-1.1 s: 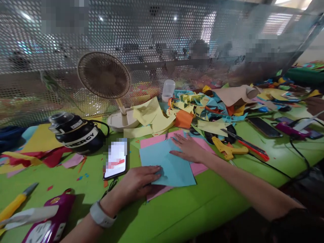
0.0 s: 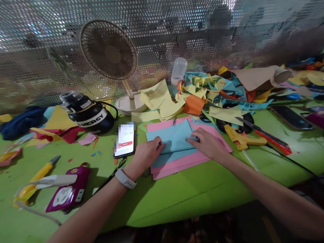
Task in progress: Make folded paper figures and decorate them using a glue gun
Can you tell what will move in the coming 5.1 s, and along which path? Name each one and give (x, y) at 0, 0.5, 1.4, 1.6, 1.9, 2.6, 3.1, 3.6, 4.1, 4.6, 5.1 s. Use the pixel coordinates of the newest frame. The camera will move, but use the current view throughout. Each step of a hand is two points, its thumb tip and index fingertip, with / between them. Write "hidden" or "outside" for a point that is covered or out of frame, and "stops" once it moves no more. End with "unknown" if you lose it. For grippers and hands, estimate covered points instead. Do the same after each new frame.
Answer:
light blue paper sheet: (175, 142) (175, 139) (175, 138) (177, 138) (178, 137) (179, 137) (179, 136) (180, 136) (180, 133) (178, 138) (171, 137)
left hand: (163, 145)/(159, 145) (168, 142)/(158, 149) (168, 144)/(164, 140) (184, 161)/(181, 136) (187, 170)/(182, 141) (187, 170)/(184, 141) (187, 171)/(184, 143) (187, 171)/(184, 144) (184, 169)/(183, 144) (176, 172)/(167, 142) (174, 171)/(165, 143)
right hand: (187, 140)/(190, 141) (187, 137)/(190, 138) (189, 138)/(194, 140) (189, 137)/(194, 140) (191, 137)/(196, 140) (192, 137)/(196, 139) (192, 137)/(196, 139) (196, 132)/(195, 133) (177, 167)/(180, 143) (189, 165)/(192, 143) (166, 147)/(176, 152)

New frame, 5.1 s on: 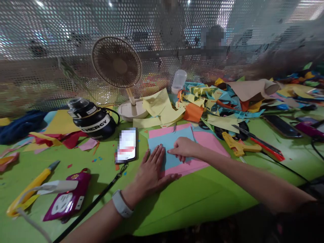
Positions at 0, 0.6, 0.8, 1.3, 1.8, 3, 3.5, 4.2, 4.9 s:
light blue paper sheet: (172, 143) (179, 144) stops
red utility knife: (264, 144) (264, 144) (264, 144) (264, 144) (264, 144) hidden (211, 147) (212, 157) (204, 158)
left hand: (175, 177)/(166, 149) (173, 174)/(166, 150) (171, 154)/(163, 148) (182, 154)/(167, 160) (161, 148)/(147, 158) (186, 174)/(183, 150) (181, 178)/(181, 153) (182, 179)/(181, 152) (184, 179)/(178, 150)
right hand: (167, 153)/(177, 157) (200, 153)/(213, 156) (188, 150)/(199, 154) (180, 155)/(192, 155) (185, 149)/(192, 153) unknown

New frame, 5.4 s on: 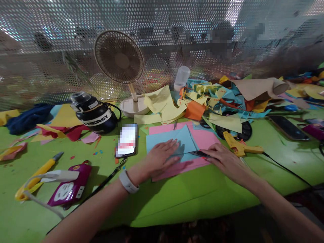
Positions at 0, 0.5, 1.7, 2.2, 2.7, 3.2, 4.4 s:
light blue paper sheet: (182, 142) (180, 142) (180, 142) (179, 142) (179, 142) (179, 143) (181, 152)
red utility knife: (207, 155) (201, 155) (192, 155) (188, 156) (187, 156) (188, 157) (203, 153)
left hand: (179, 161)/(180, 145) (166, 152)/(175, 146) (165, 151)/(175, 144) (160, 151)/(175, 145) (160, 151)/(174, 146) (162, 152)/(172, 145) (180, 196)/(184, 169)
right hand: (207, 157)/(199, 151) (200, 156)/(193, 153) (194, 160)/(186, 155) (191, 159)/(184, 155) (189, 160)/(182, 156) (192, 161)/(185, 156) (206, 156)/(198, 152)

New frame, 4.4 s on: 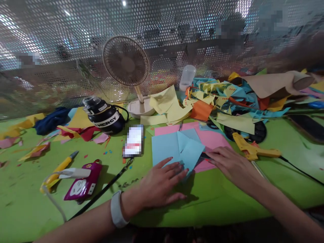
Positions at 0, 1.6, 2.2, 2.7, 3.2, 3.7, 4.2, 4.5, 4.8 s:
light blue paper sheet: (186, 154) (181, 152) (180, 146) (183, 145) stops
red utility knife: (209, 157) (219, 150) (221, 165) (201, 161) (192, 171) (191, 170) (190, 169) stops
left hand: (184, 200)/(189, 172) (179, 151)/(177, 136) (181, 152)/(162, 137) (177, 155)/(173, 134) (175, 161)/(174, 139) (175, 161)/(175, 140) (175, 161)/(177, 143) (179, 167)/(182, 148) (180, 172)/(184, 151)
right hand: (212, 160)/(204, 154) (221, 150)/(214, 151) (218, 160)/(206, 151) (199, 166)/(196, 154) (190, 175)/(189, 159) (189, 172)/(190, 162) (189, 170)/(189, 159) (189, 170)/(188, 159) (190, 169)/(188, 156)

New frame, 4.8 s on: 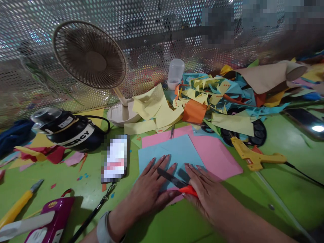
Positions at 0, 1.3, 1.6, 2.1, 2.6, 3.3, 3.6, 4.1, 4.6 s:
light blue paper sheet: (175, 158) (172, 163) (172, 163) (172, 163) (172, 161) (174, 163) (173, 168) (168, 163) (174, 162)
red utility knife: (186, 189) (211, 182) (214, 178) (210, 175) (208, 174) (247, 132) (243, 122) (234, 123) (234, 123)
small light blue paper strip: hidden hidden hidden hidden hidden hidden hidden (183, 163) (248, 119)
left hand: (175, 194)/(177, 166) (173, 193)/(178, 168) (173, 194)/(178, 168) (173, 195)/(177, 168) (173, 195)/(178, 169) (174, 196)/(178, 169) (175, 198)/(180, 168) (165, 183)/(158, 155) (166, 177)/(164, 156)
right hand: (186, 192)/(183, 173) (215, 189)/(207, 176) (219, 185)/(210, 171) (211, 180)/(205, 167) (211, 179)/(205, 167) (247, 137)/(240, 131) (233, 126)/(229, 124) (191, 169)/(197, 164) (251, 119)/(263, 121)

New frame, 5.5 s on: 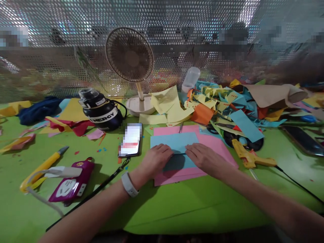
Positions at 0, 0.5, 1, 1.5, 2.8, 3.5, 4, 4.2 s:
light blue paper sheet: (178, 148) (177, 145) (172, 145) (175, 145) (182, 146) (182, 145) (179, 147) (179, 146)
left hand: (172, 156)/(173, 156) (171, 154)/(172, 156) (151, 149)/(150, 154) (187, 182)/(179, 150) (185, 180)/(183, 153) (180, 176)/(183, 153) (176, 182)/(169, 150) (170, 182)/(163, 151)
right hand: (194, 154)/(186, 152) (183, 155)/(184, 155) (184, 153)/(185, 155) (184, 153)/(185, 154) (198, 145)/(196, 144) (171, 174)/(180, 151) (187, 172)/(195, 150) (193, 171)/(201, 149)

